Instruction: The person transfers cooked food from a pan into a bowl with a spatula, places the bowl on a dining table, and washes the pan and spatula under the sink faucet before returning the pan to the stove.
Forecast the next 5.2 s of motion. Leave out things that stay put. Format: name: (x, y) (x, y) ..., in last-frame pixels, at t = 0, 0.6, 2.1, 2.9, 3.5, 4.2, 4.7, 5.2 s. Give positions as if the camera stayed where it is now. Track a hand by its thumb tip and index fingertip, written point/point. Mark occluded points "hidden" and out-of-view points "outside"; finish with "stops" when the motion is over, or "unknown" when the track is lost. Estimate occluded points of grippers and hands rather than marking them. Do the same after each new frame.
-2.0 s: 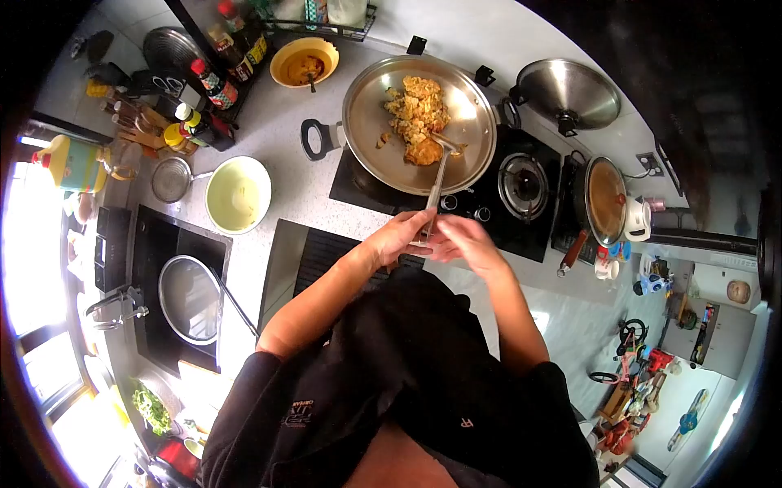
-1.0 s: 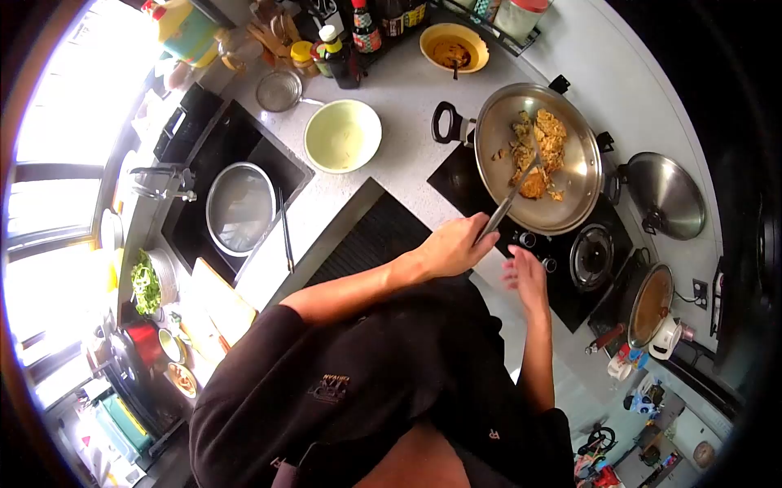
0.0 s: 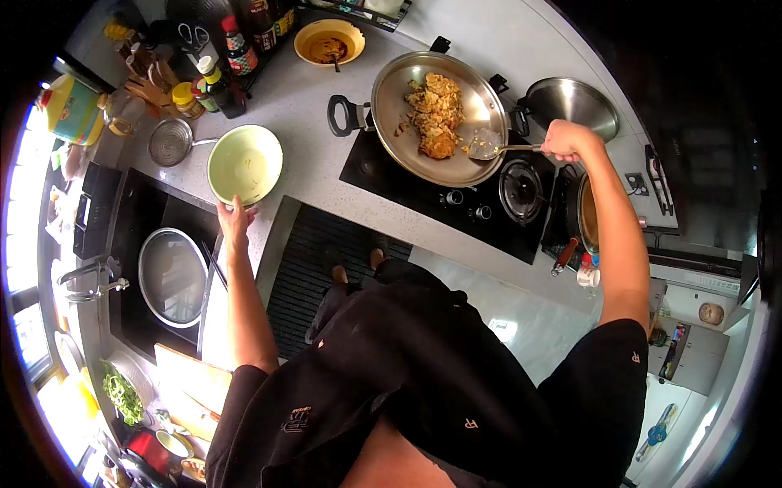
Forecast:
metal spatula: (508, 148) (450, 128) (505, 151) (471, 129) (525, 132) (531, 97) (506, 135) (509, 112)
pale green bowl: (244, 166) (261, 125) (331, 72) (337, 74) (455, 99) (437, 93) (335, 83) (320, 89)
cooked egg stir-fry: (435, 115) (425, 95) (440, 100) (445, 90) (453, 109) (435, 102) (328, 92) (312, 97)
left hand: (237, 194)/(232, 197) (233, 163)/(232, 162) (294, 103)/(290, 98) (306, 101)/(295, 90) (428, 101)/(421, 102) (407, 102)/(401, 101) (301, 114)/(299, 110) (284, 124)/(283, 120)
right hand: (544, 149)/(553, 157) (470, 142)/(468, 147) (538, 159)/(545, 161) (499, 153)/(494, 161) (551, 171)/(557, 160) (575, 144)/(574, 125) (532, 151)/(535, 155) (543, 125)/(547, 129)

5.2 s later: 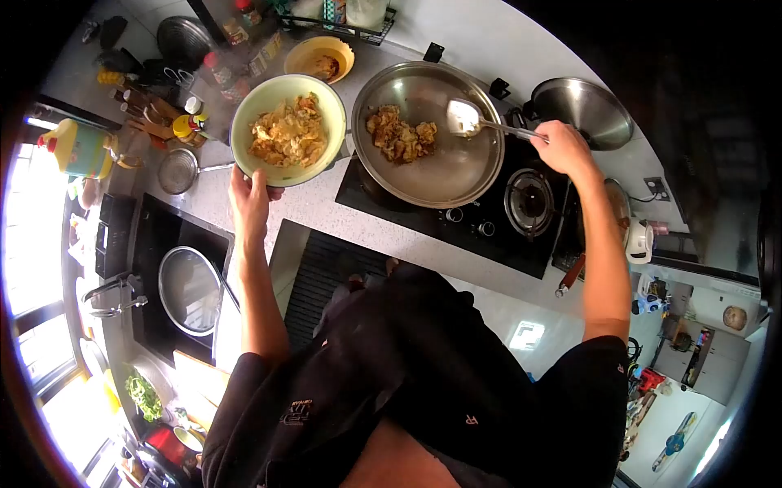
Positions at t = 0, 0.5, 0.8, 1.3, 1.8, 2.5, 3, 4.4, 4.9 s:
metal spatula: (499, 127) (437, 140) (432, 139) (495, 128) (488, 145) (487, 173) (496, 151) (467, 128) (487, 105)
pale green bowl: (288, 129) (276, 143) (284, 133) (339, 108) (414, 114) (287, 112) (277, 135) (405, 110) (341, 115)
cooked egg stir-fry: (288, 133) (276, 146) (284, 139) (331, 114) (411, 120) (287, 113) (276, 136) (405, 117) (336, 118)
left hand: (260, 167)/(262, 160) (251, 179)/(251, 173) (257, 169)/(257, 162) (307, 135)/(298, 122) (380, 125)/(381, 119) (259, 148)/(257, 141) (251, 171)/(251, 166) (368, 124)/(368, 121) (310, 142)/(309, 136)
right hand: (536, 139)/(543, 142) (475, 159)/(474, 166) (470, 157)/(464, 166) (544, 174)/(533, 179) (527, 194)/(531, 175) (525, 178)/(525, 188) (533, 163)/(538, 168) (515, 182)/(519, 164) (536, 156)/(536, 148)

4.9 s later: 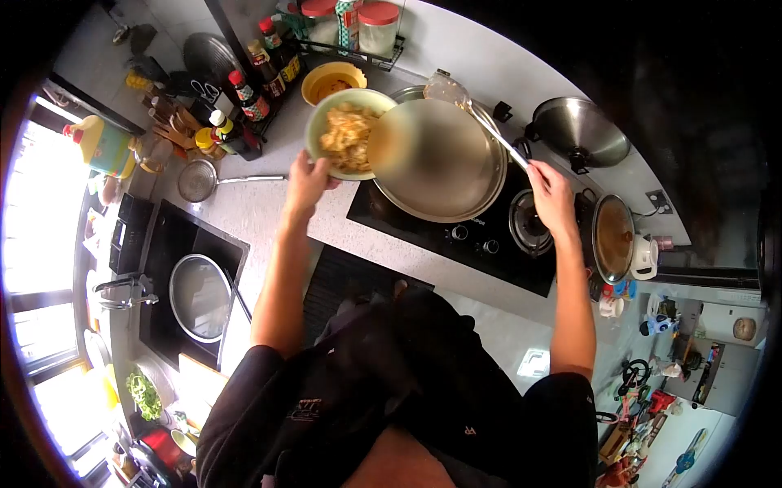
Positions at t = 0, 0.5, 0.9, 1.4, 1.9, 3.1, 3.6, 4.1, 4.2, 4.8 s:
metal spatula: (485, 123) (445, 163) (456, 166) (471, 162) (504, 163) (462, 108) (473, 127) (493, 170) (469, 167) (432, 149)
pale green bowl: (354, 134) (287, 162) (296, 159) (291, 162) (282, 168) (338, 135) (362, 134) (270, 156) (268, 161) (290, 156)
cooked egg stir-fry: (349, 137) (289, 165) (299, 160) (293, 164) (284, 168) (339, 137) (362, 137) (273, 156) (270, 162) (292, 157)
left hand: (325, 157)/(324, 152) (262, 190)/(262, 185) (270, 189)/(272, 182) (267, 192)/(268, 185) (260, 198)/(261, 193) (307, 160)/(304, 151) (328, 158)/(327, 149) (249, 190)/(248, 182) (247, 194)/(247, 186) (267, 186)/(266, 178)
right hand: (531, 168)/(531, 161) (475, 192)/(477, 176) (482, 190)/(484, 174) (481, 176)/(483, 164) (541, 152)/(546, 165) (529, 139)/(529, 140) (538, 158)/(539, 159) (525, 161)/(536, 170) (508, 163)/(520, 175) (478, 164)/(477, 180)

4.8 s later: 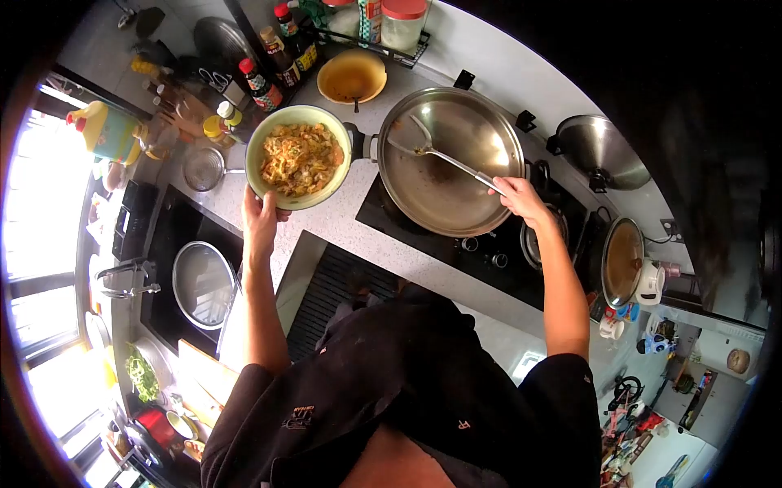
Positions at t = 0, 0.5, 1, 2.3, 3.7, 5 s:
metal spatula: (450, 160) (442, 162) (486, 153) (386, 161) (303, 247) (295, 245)
pale green bowl: (298, 157) (360, 141) (348, 149) (279, 194) (257, 224) (257, 224)
cooked egg stir-fry: (299, 160) (360, 146) (347, 152) (277, 198) (245, 230) (245, 230)
left hand: (272, 190)/(271, 181) (323, 166)/(324, 157) (309, 177)/(309, 167) (257, 227)/(254, 215) (255, 320)/(247, 320) (255, 298)/(247, 299)
right hand: (496, 181)/(493, 197) (505, 212)/(516, 196) (550, 206)/(543, 213) (457, 214)/(455, 208) (340, 277)/(346, 271) (331, 270)/(342, 269)

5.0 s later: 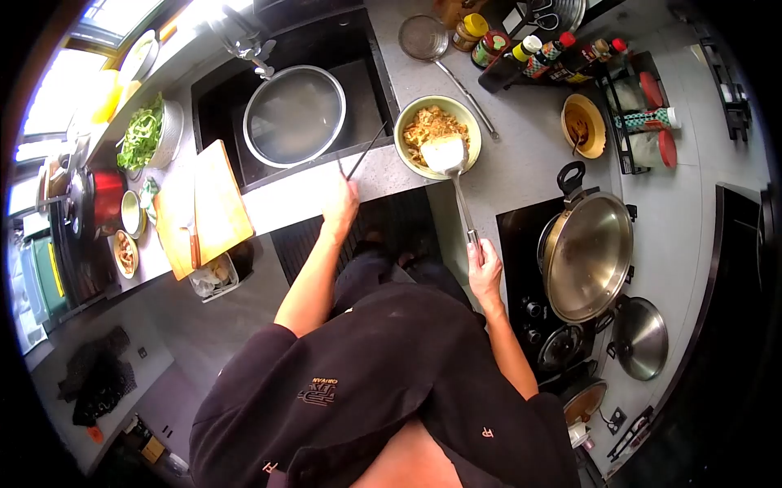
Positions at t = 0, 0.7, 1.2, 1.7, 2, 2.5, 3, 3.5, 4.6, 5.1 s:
metal spatula: (459, 193) (467, 199) (454, 202) (453, 201) (452, 204) (463, 197) (475, 184) (475, 179) (454, 174) (453, 177)
pair of black chopsticks: (362, 156) (438, 164) (406, 157) (444, 154) (431, 144) (419, 129) (442, 124) (441, 148) (373, 120) (385, 94)
left hand: (351, 184)/(342, 176) (403, 179)/(409, 171) (389, 168)/(389, 162) (402, 170)/(414, 160) (397, 163)/(405, 155) (391, 160)/(398, 148) (418, 155)/(422, 147) (409, 163)/(405, 160) (351, 155)/(354, 137) (371, 121)/(372, 107)
right hand: (472, 245)/(475, 251) (469, 253)/(472, 262) (460, 254)/(463, 263) (462, 251)/(465, 258) (463, 254)/(467, 261) (468, 252)/(469, 265) (473, 240)/(464, 255) (473, 235)/(473, 253) (455, 224)/(456, 236) (458, 236)/(456, 250)

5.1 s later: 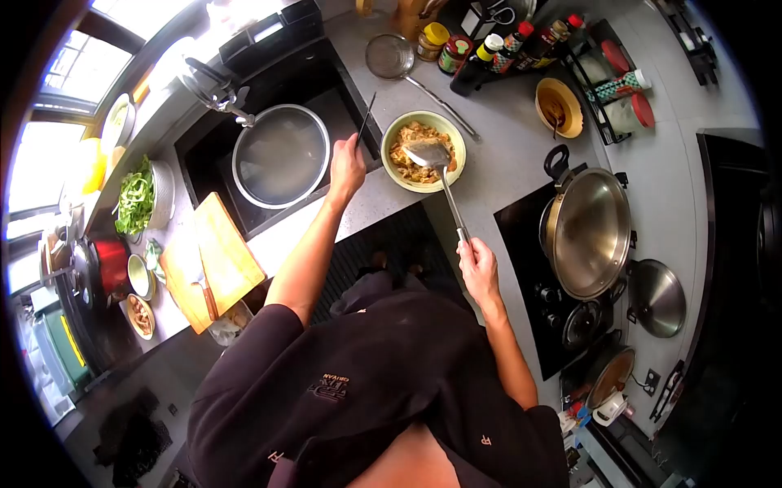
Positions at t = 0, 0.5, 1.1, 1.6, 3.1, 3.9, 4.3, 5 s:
metal spatula: (446, 188) (444, 177) (495, 191) (575, 268) hidden hidden hidden hidden
pale green bowl: (423, 151) (423, 151) (423, 151) (423, 151) (362, 239) (323, 481) outside outside
pair of black chopsticks: (365, 121) (370, 125) hidden hidden (367, 206) hidden hidden hidden
cooked egg stir-fry: (422, 152) (422, 152) (422, 152) (422, 152) (359, 246) (324, 485) outside outside
left hand: (357, 149)/(354, 136) (363, 152)/(361, 135) (384, 155)/(386, 145) (383, 155)/(379, 147) (318, 326)/(294, 304) outside outside outside
right hand: (462, 242)/(462, 256) (459, 228)/(461, 240) (516, 249)/(501, 273) (578, 284)/(575, 286) (394, 241)/(387, 236) outside outside outside

